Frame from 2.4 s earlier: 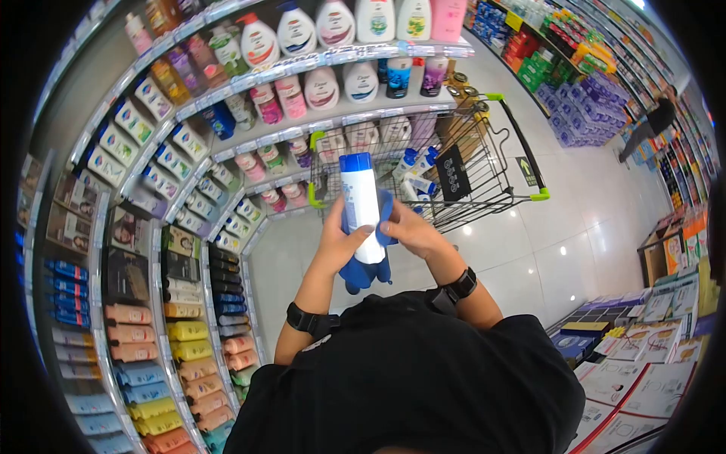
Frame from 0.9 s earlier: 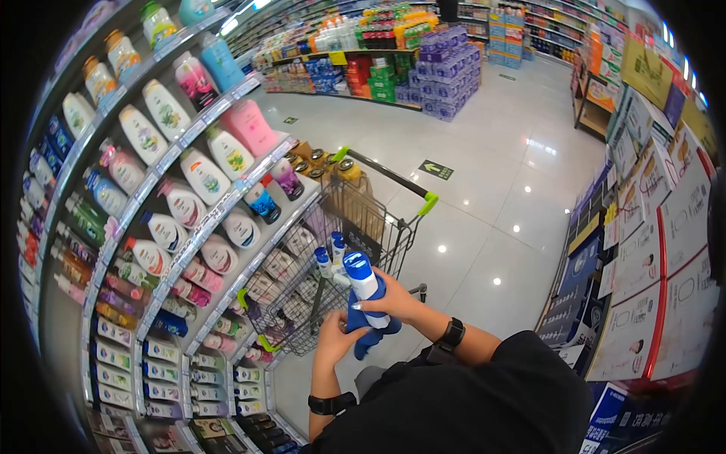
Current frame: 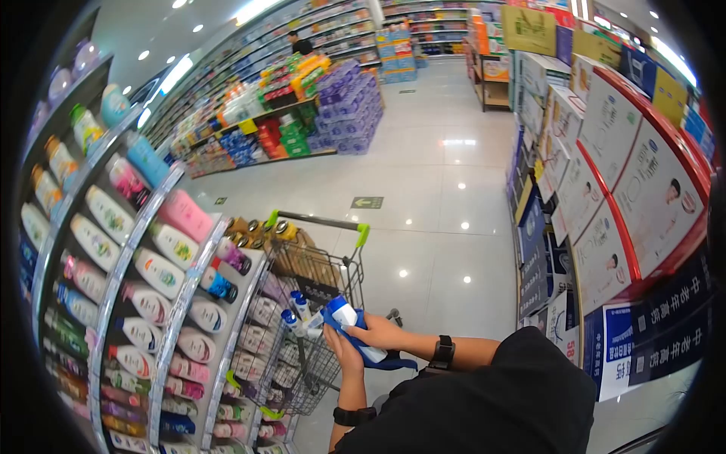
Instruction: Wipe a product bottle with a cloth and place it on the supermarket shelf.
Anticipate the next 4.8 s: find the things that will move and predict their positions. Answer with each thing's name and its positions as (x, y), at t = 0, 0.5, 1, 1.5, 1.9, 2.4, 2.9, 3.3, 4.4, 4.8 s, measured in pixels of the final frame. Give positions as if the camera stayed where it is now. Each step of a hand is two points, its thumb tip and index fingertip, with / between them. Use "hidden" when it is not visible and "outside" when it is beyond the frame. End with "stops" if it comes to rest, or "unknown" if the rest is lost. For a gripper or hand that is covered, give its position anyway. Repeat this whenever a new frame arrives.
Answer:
white shampoo bottle with blue cap: (355, 329) (337, 316) (328, 332) (362, 333) (351, 344) (330, 311) (340, 310) (349, 308) (291, 343) (293, 342)
blue cloth: (379, 354) (368, 349) (366, 359) (382, 364) (379, 370) (334, 339) (340, 332) (355, 370) (293, 359) (297, 353)
left hand: (338, 331)/(329, 318) (326, 326)/(336, 313) (329, 331)/(351, 318) (354, 349)/(362, 339) (350, 367)/(354, 357) (348, 333)/(335, 323) (325, 323)/(326, 316) (359, 347)/(330, 331) (285, 343)/(283, 335) (289, 340)/(288, 338)
right hand: (346, 329)/(355, 320) (327, 326)/(337, 305) (334, 348)/(317, 315) (349, 336)/(334, 313) (354, 350)/(326, 330) (323, 320)/(313, 306) (330, 303)/(324, 297) (331, 289)/(327, 292) (284, 337)/(282, 329) (290, 336)/(288, 330)

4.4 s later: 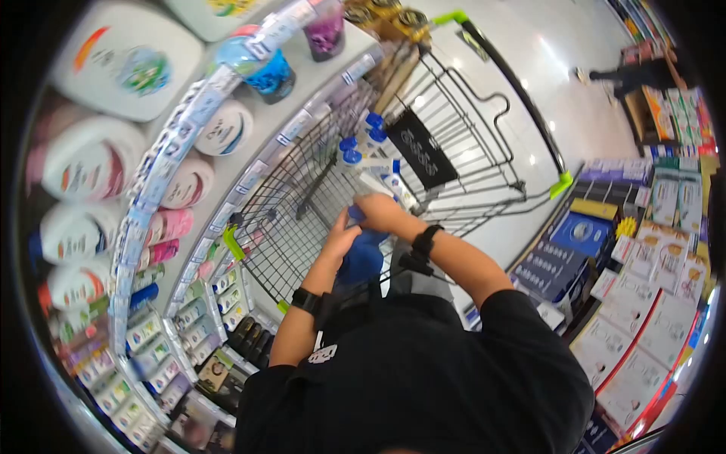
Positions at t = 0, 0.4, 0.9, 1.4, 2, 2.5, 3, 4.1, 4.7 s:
white shampoo bottle with blue cap: (356, 218) (345, 199) (346, 186) (365, 175) (365, 175) (365, 175) (365, 175) hidden hidden
blue cloth: (361, 259) (354, 230) (354, 217) (371, 236) (392, 223) (393, 225) (401, 228) outside (285, 437)
white Safeguard bottle with blue cap: hidden (400, 182) (400, 182) (399, 183) (396, 192) (388, 196) (401, 194) outside (287, 444)
left hand: (357, 229)/(349, 203) (349, 205)/(340, 190) (351, 193)/(339, 177) (366, 222)/(359, 213) (391, 212)/(386, 200) (395, 210)/(377, 202) (397, 214)/(401, 216) outside/(202, 448) (236, 437)/(234, 417)
right hand: (362, 221)/(360, 203) (350, 196)/(349, 182) (348, 184)/(353, 168) (403, 192)/(408, 194) (394, 204)/(407, 198) (384, 206)/(387, 205) (410, 208)/(396, 201) (324, 440)/(315, 431) (325, 430)/(318, 435)

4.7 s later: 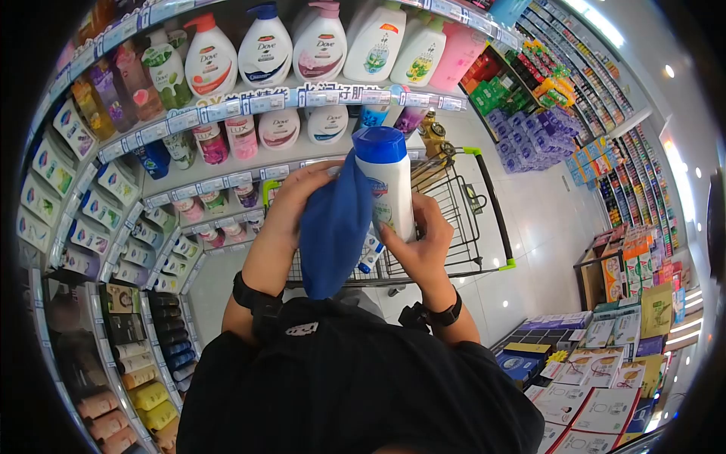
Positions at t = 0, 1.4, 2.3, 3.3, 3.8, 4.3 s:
blue cloth: (335, 227) (343, 211) (340, 223) (350, 236) (335, 219) (324, 226)
white Safeguard bottle with blue cap: (386, 185) (375, 187) (379, 205) (386, 201) (381, 198) (370, 212)
left hand: (331, 173)/(349, 162) (344, 214)/(333, 154) (335, 201)/(338, 173) (331, 176)/(363, 179) (326, 163)/(355, 171) (316, 174)/(352, 182)
right hand: (383, 226)/(402, 197) (369, 229)/(390, 197) (381, 223)/(401, 197) (404, 224)/(407, 197) (398, 224)/(402, 195) (372, 232)/(391, 200)

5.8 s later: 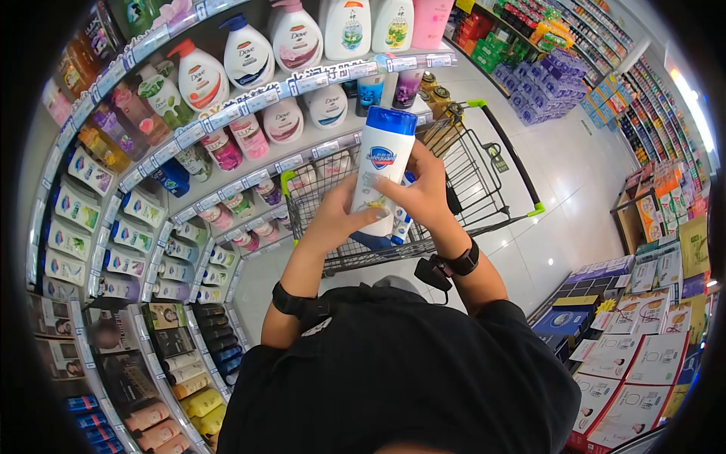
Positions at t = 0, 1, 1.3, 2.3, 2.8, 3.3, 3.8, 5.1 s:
blue cloth: (372, 237) hidden hidden hidden hidden hidden (354, 249) (354, 249)
white Safeguard bottle with blue cap: (381, 170) (348, 320) (261, 348) (211, 406) (217, 385) (214, 394) (223, 372) (166, 351)
left hand: (384, 215)/(378, 177) (313, 321)/(377, 334) (227, 354)/(285, 370) (188, 411)/(187, 417) (192, 410)/(189, 412) (190, 403)/(202, 404) (207, 390)/(261, 373) (186, 375)/(175, 361)
right hand: (374, 182)/(382, 147) (352, 280)/(333, 294) (256, 300)/(250, 332) (217, 387)/(219, 386) (245, 360)/(221, 339) (203, 359)/(199, 362) (224, 389)/(195, 300) (163, 358)/(159, 333)

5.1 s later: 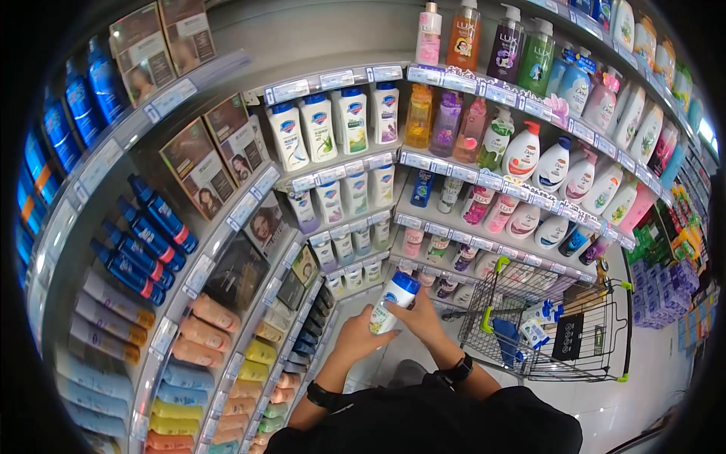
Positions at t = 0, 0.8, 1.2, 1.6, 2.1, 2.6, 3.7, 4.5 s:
white Safeguard bottle with blue cap: (392, 303) (358, 120) (331, 32) (325, 39) stops
left hand: (395, 335)/(380, 316) (357, 146)/(346, 133) (338, 47)/(326, 35) (333, 49)/(319, 43) (331, 56)/(318, 43) (326, 51)/(308, 40) (326, 24)/(315, 38) (320, 21)/(320, 30)
right hand: (386, 306)/(400, 286) (361, 120)/(357, 101) (338, 31)/(333, 22) (331, 33)/(326, 29) (329, 51)/(330, 40) (331, 48)/(337, 39) (330, 18)/(327, 30) (325, 15)/(320, 30)

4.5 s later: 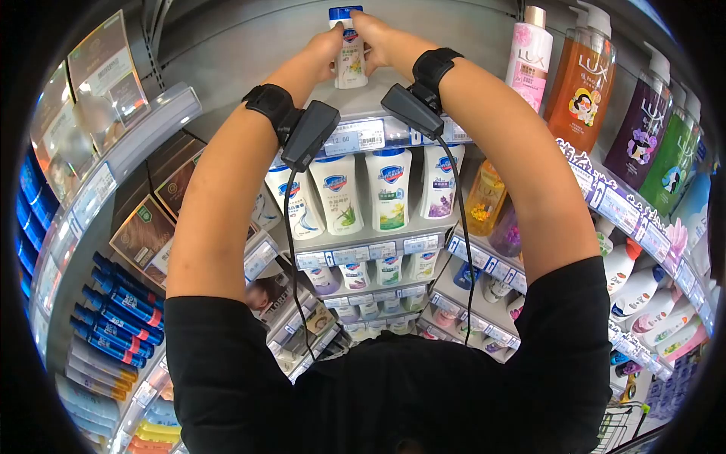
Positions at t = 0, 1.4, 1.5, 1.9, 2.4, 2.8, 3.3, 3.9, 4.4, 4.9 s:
white Safeguard bottle with blue cap: (348, 48) (341, 102) (341, 102) hidden hidden hidden hidden hidden hidden hidden
white Safeguard bottle with blue cap: hidden hidden hidden (553, 416) (553, 416) (553, 416) (553, 416) (577, 424) outside outside
left hand: (343, 23)/(348, 36) outside outside outside outside (556, 424)/(552, 425) (555, 411)/(554, 406) (572, 429)/(579, 418) unknown
right hand: (349, 14)/(347, 36) outside outside outside outside (566, 442)/(564, 442) (558, 419)/(564, 416) (591, 429)/(594, 425) unknown

